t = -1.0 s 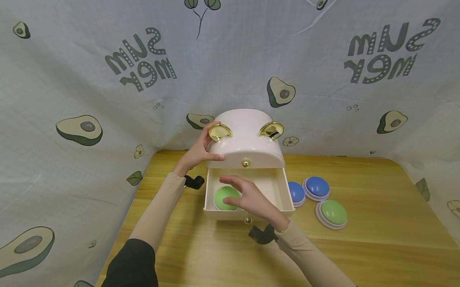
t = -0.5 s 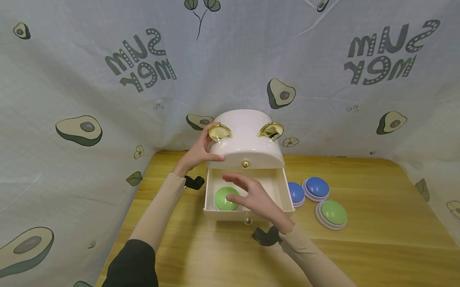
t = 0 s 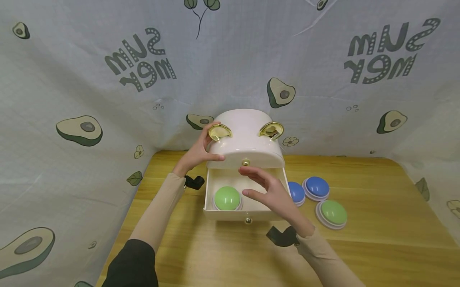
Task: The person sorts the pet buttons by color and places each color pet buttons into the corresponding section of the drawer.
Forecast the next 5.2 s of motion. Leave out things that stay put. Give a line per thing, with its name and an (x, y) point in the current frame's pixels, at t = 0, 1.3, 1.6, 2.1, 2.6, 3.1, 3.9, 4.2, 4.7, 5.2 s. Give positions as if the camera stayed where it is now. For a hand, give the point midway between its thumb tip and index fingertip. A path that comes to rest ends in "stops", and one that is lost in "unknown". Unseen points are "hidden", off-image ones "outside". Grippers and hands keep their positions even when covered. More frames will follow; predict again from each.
right hand: (249, 181) (311, 181) (323, 183) (335, 187) (341, 192) (344, 196) (347, 204) (347, 206) (345, 208) (343, 211)

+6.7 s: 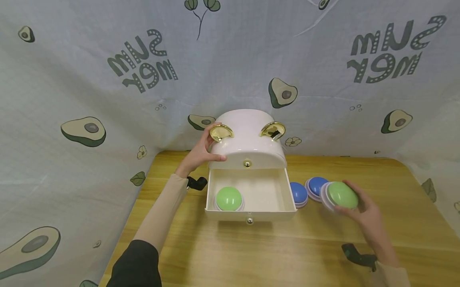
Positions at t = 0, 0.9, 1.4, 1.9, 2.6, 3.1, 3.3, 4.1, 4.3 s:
green pet button: (340, 197) (318, 182) (304, 179) (285, 178) (270, 183) (266, 188) (265, 189) stops
right hand: (352, 194) (329, 179) (314, 176) (295, 176) (280, 181) (274, 186) (273, 188) (269, 191) (269, 192)

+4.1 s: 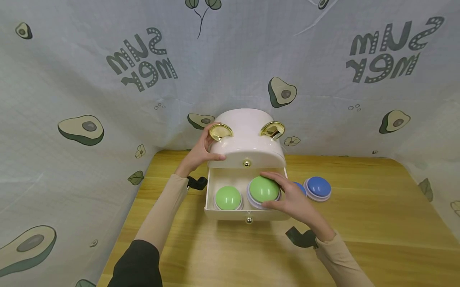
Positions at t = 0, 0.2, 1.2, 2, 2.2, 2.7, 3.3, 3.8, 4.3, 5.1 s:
right hand: (269, 191) (269, 191) (269, 189) (278, 184) (279, 187) (272, 210) (264, 230) (258, 236) (257, 229) (256, 225)

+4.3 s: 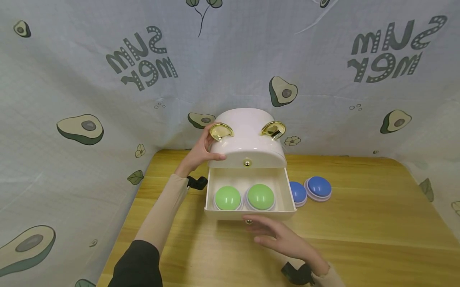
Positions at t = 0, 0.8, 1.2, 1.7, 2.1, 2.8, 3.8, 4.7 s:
white middle drawer with gold knob: (249, 196) (249, 193) (248, 188) (248, 185) (248, 181) (248, 177) stops
right hand: (258, 229) (256, 225) (256, 218) (256, 208) (255, 200) (252, 188) (252, 181) (256, 184)

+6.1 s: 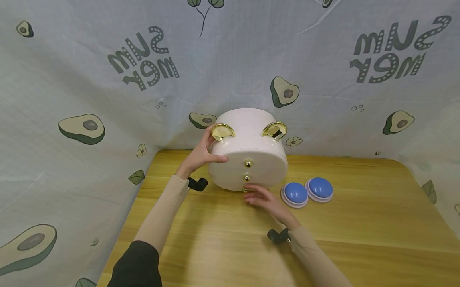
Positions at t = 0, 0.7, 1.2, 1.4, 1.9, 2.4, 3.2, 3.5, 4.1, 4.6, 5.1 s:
white bottom drawer with gold knob: (247, 187) (247, 186) (246, 187) (247, 187) (247, 187) (247, 190) (248, 197) (248, 200) (248, 204) stops
right hand: (255, 195) (254, 193) (254, 194) (254, 193) (254, 194) (254, 200) (256, 216) (257, 224) (257, 232) (257, 234) (256, 236)

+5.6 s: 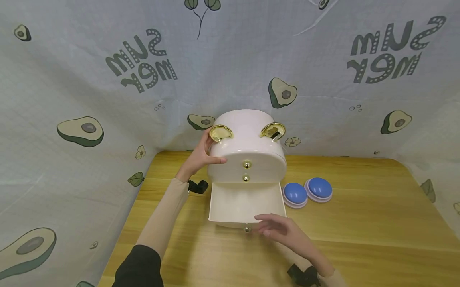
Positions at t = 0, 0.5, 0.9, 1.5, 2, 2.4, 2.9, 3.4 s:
right hand: (269, 226) (291, 202) (301, 195) (306, 192) stops

